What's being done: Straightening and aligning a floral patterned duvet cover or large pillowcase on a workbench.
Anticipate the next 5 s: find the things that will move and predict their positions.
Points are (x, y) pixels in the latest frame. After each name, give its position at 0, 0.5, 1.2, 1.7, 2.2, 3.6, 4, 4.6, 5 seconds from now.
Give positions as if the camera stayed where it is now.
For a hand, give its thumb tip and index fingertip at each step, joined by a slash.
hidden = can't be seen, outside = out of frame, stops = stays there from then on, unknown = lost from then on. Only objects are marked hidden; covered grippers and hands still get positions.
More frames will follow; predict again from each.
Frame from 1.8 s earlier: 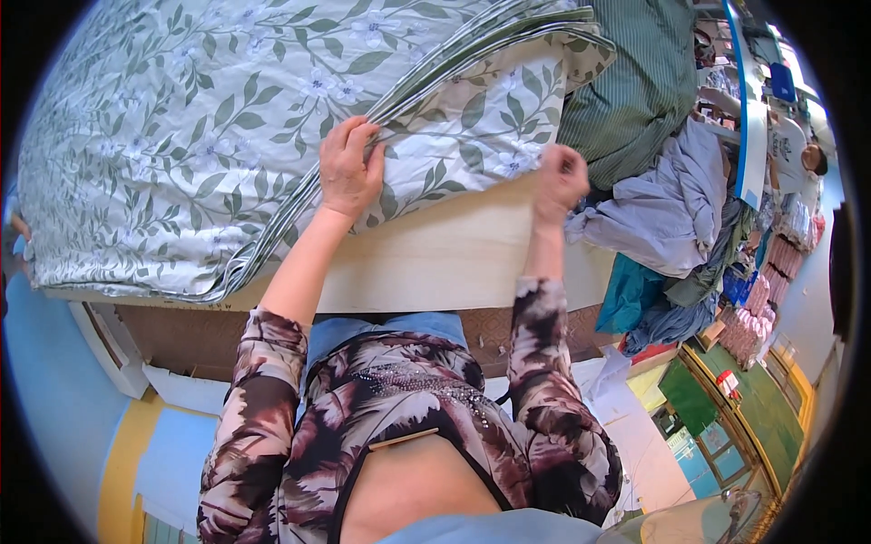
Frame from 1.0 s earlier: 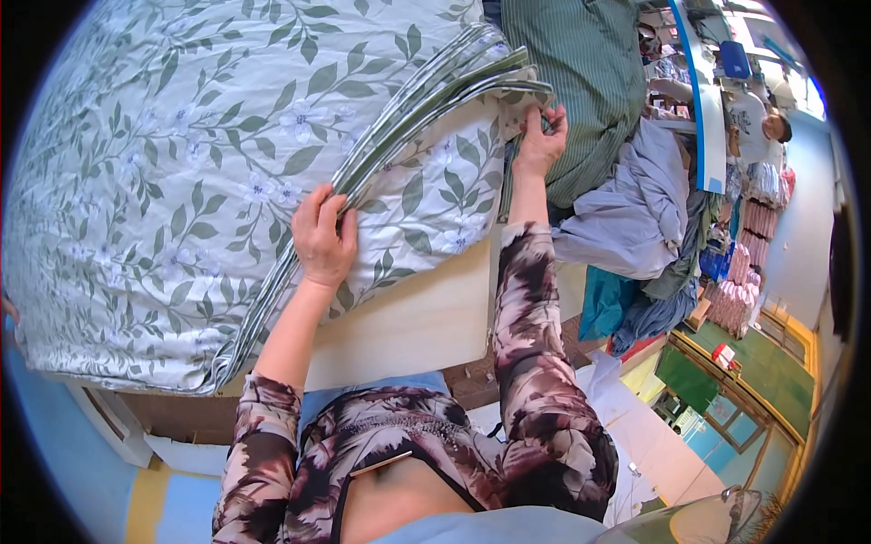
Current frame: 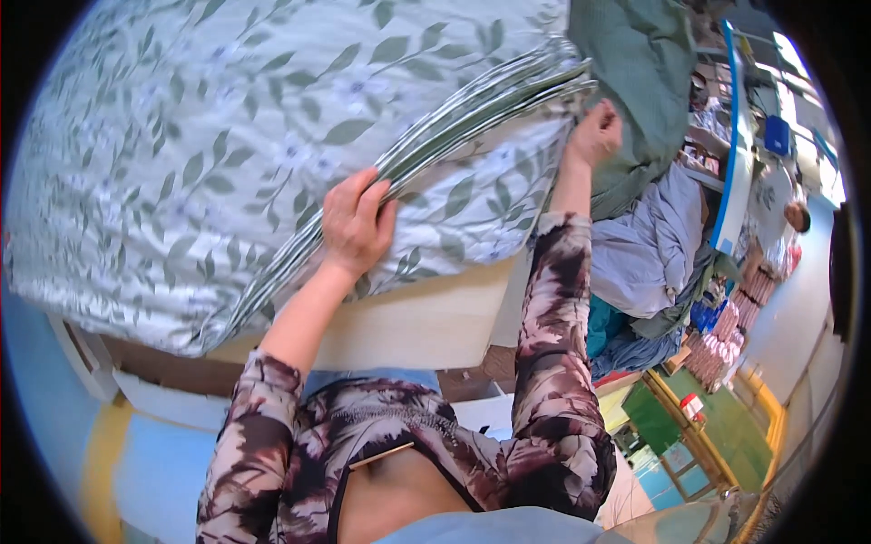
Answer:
stack of leaf-patterned duvet covers: (299, 150) (293, 212) (294, 207) (289, 212) (282, 206) (256, 226) (239, 240) (236, 256) (217, 272)
small black thread snips: (549, 142) (443, 180) (446, 169) (390, 188) hidden (285, 255) (271, 298) (267, 314) (245, 323)
left hand: (388, 200)/(385, 182) (267, 305)/(250, 297) (265, 257)/(267, 250) (276, 248)/(278, 249) (273, 259)/(275, 263) (209, 394)/(200, 392) (202, 350)/(196, 344) (231, 317)/(229, 314) (196, 335)/(200, 337)
right hand: (598, 98)/(598, 98) (430, 165)/(425, 149) (440, 158)/(432, 142) (367, 190)/(371, 160) (299, 257)/(294, 239) (284, 269)/(273, 248) (273, 302)/(250, 283) (270, 318)/(257, 302) (248, 325)/(233, 309)

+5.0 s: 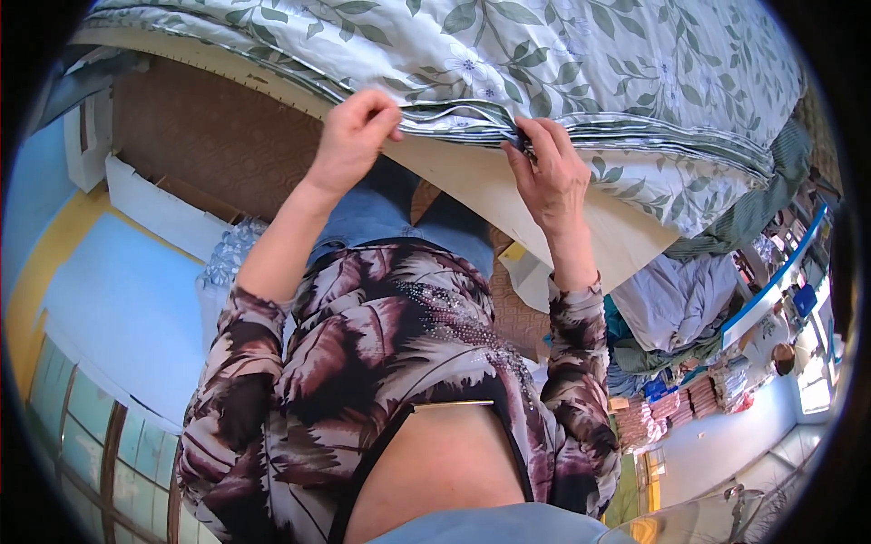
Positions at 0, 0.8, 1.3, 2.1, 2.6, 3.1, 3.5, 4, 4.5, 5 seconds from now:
stack of leaf-patterned duvet covers: (544, 75) (538, 76) (536, 81) (523, 85) (527, 86) (523, 80) (526, 80) (527, 84) (574, 75) (584, 75)
small black thread snips: (519, 141) (485, 136) (493, 142) (574, 134) (565, 140) (573, 125) (579, 117) (585, 121) (582, 121) (493, 129)
left hand: (396, 112)/(398, 118) (447, 101)/(451, 89) (462, 84)/(456, 80) (423, 142)/(431, 106) (427, 127)/(423, 108) (433, 88)/(422, 85) (412, 107)/(406, 88) (442, 128)/(443, 135) (387, 153)/(388, 156) (393, 118)/(383, 110)
right hand: (512, 145)/(524, 119) (489, 149)/(487, 121) (491, 150)/(492, 123) (562, 133)/(571, 110) (555, 140)/(564, 120) (560, 117)/(569, 111) (561, 107)/(571, 105) (562, 108)/(571, 109) (566, 109)/(571, 103) (477, 113)/(489, 84)

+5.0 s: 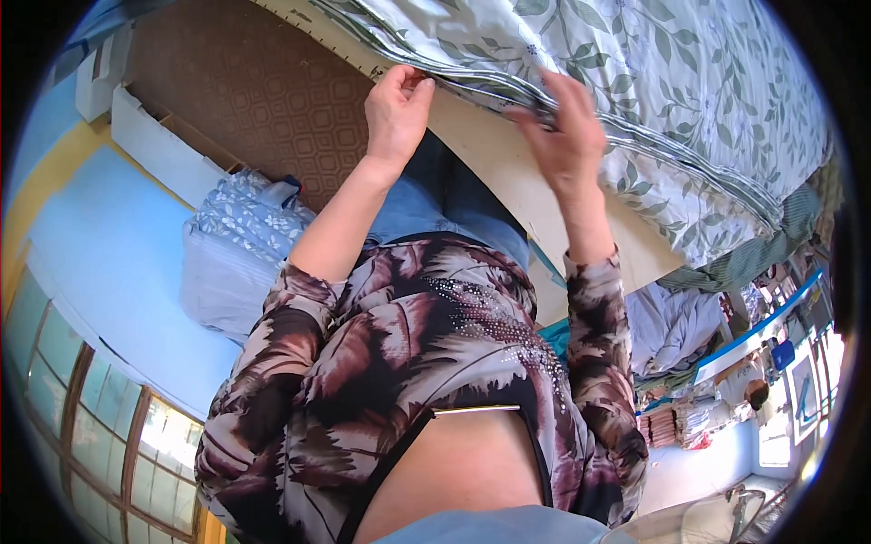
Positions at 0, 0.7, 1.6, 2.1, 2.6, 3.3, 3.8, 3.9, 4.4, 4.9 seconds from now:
stack of leaf-patterned duvet covers: (640, 88) (635, 76) (641, 78) (645, 93) (643, 91) (653, 114) (648, 101) (636, 89) (597, 18) outside
small black thread snips: (543, 116) (523, 76) (527, 66) (546, 57) (543, 57) (542, 58) (540, 52) (545, 55) (555, 59) (572, 83)
small pale fabric scrap: hidden hidden hidden hidden (470, 84) (314, 96) (235, 119) (236, 104) hidden hidden
left hand: (437, 84)/(426, 74) (432, 88)/(433, 99) (461, 87)/(442, 66) (452, 85)/(444, 89) (474, 83)/(459, 81) (488, 66)/(487, 74) (271, 124)/(252, 112) (291, 123)/(261, 101) (307, 14)/outside outside
right hand: (530, 97)/(550, 71) (503, 78)/(518, 65) (506, 73)/(519, 59) (521, 56)/(540, 50) (519, 55)/(537, 48) (522, 54)/(542, 53) (519, 52)/(534, 45) (523, 54)/(537, 50) (533, 58)/(549, 57) (555, 78)/(567, 70)

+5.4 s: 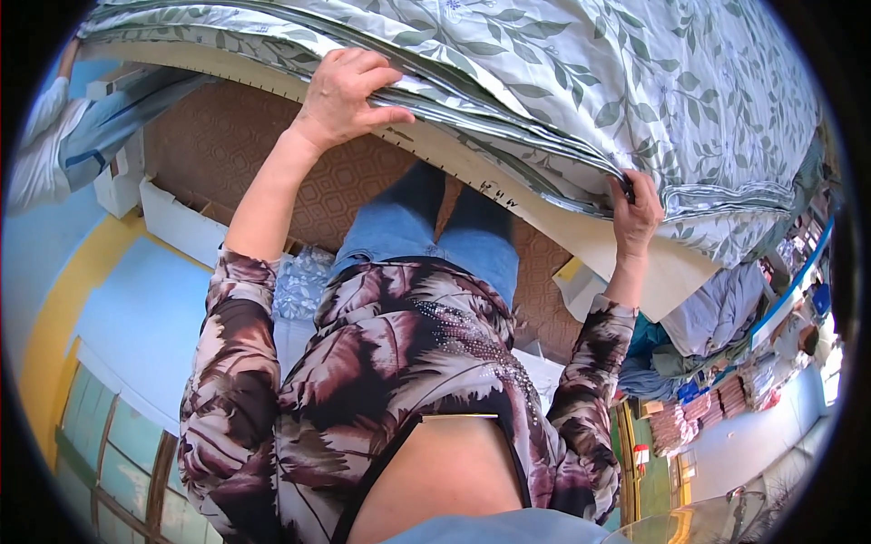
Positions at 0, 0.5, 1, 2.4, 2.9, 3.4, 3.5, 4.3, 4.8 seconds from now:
stack of leaf-patterned duvet covers: (578, 88) (573, 74) (573, 71) (478, 1) outside outside outside outside outside
small black thread snips: (626, 188) (626, 181) (624, 173) (628, 174) (621, 163) (406, 22) (404, 21) outside outside
left hand: (393, 103)/(406, 70) (407, 48)/(417, 36) (402, 21)/(388, 18) (248, 17)/(244, 11) outside outside (311, 0)/outside outside outside
right hand: (616, 178)/(627, 171) (615, 173)/(624, 167) (612, 166)/(620, 159) (620, 168)/(625, 163) (618, 154)/(628, 142) (401, 22)/(395, 6) (397, 22)/(394, 7) outside outside

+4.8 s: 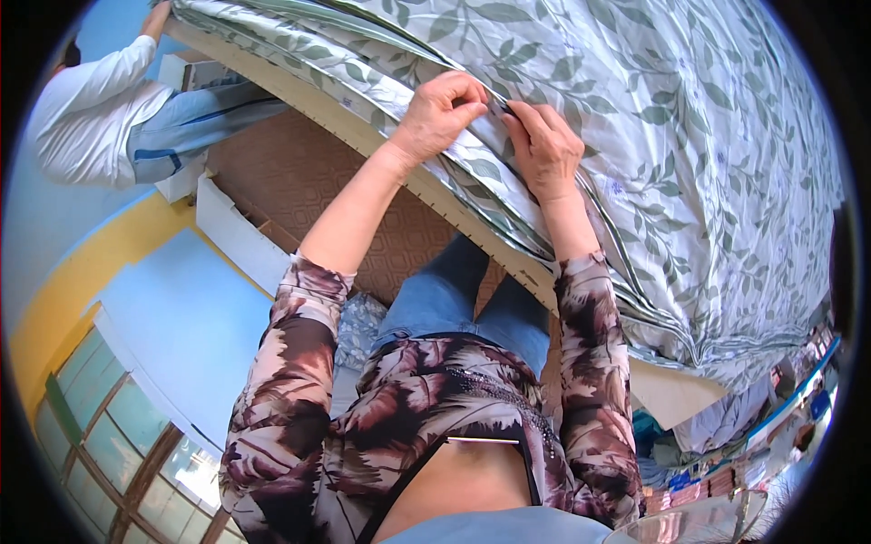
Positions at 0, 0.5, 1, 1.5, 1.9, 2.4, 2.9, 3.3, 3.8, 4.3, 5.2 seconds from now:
stack of leaf-patterned duvet covers: (626, 136) (613, 103) (647, 167) (640, 207) (638, 197) (624, 189) (620, 203) (629, 220) (628, 211) (632, 225) (637, 240)
small black thread snips: (504, 107) (533, 115) (595, 284) (621, 302) (631, 297) (651, 270) (650, 294) (601, 296) (628, 295) (645, 305) (652, 285)
left hand: (482, 107)/(475, 107) (305, 207)/(294, 199) (400, 130)/(397, 87) (404, 97)/(415, 86) (448, 65)/(432, 62) (438, 97)/(433, 85) (463, 156)/(488, 142) (500, 184)/(531, 180) (533, 132)/(528, 123) (533, 127)/(530, 118) (619, 271)/(623, 260)
right hand: (507, 118)/(514, 105) (522, 116)/(531, 99) (578, 282)/(596, 254) (613, 299)/(624, 286) (621, 291)/(634, 283) (642, 259)/(653, 262) (641, 281)/(652, 277) (600, 296)/(611, 280) (627, 297)/(636, 288) (640, 299)/(652, 292) (645, 279)/(654, 276)

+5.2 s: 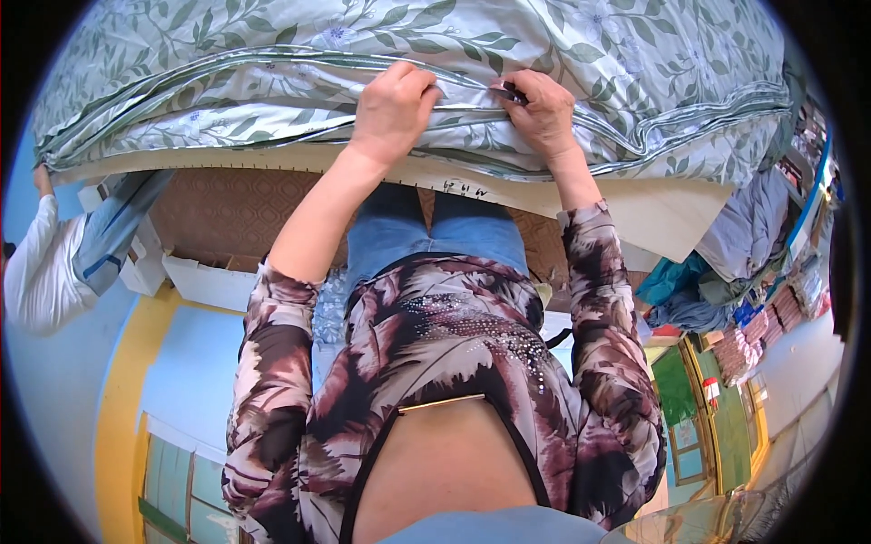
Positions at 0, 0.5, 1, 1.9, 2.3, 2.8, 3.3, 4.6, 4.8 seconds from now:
stack of leaf-patterned duvet covers: (442, 57) (458, 58) (466, 60) (456, 60) (453, 59) (469, 56) (480, 51) outside outside
small black thread snips: (512, 92) (507, 92) (496, 98) (452, 89) (448, 86) (469, 90) (472, 98) (487, 72) (491, 74)
left hand: (441, 98)/(432, 84) (443, 95)/(430, 93) (425, 86)/(418, 96) (429, 91)/(419, 95) (429, 91)/(419, 95) (273, 186)/(270, 189) (307, 129)/(297, 119) (297, 57)/(269, 45) (257, 112)/(226, 118)
right hand: (499, 91)/(505, 81) (498, 94)/(501, 82) (484, 97)/(490, 79) (452, 98)/(456, 82) (454, 95)/(456, 82) (459, 91)/(467, 74) (450, 107)/(455, 79) (475, 69)/(479, 64) (478, 68)/(482, 65)

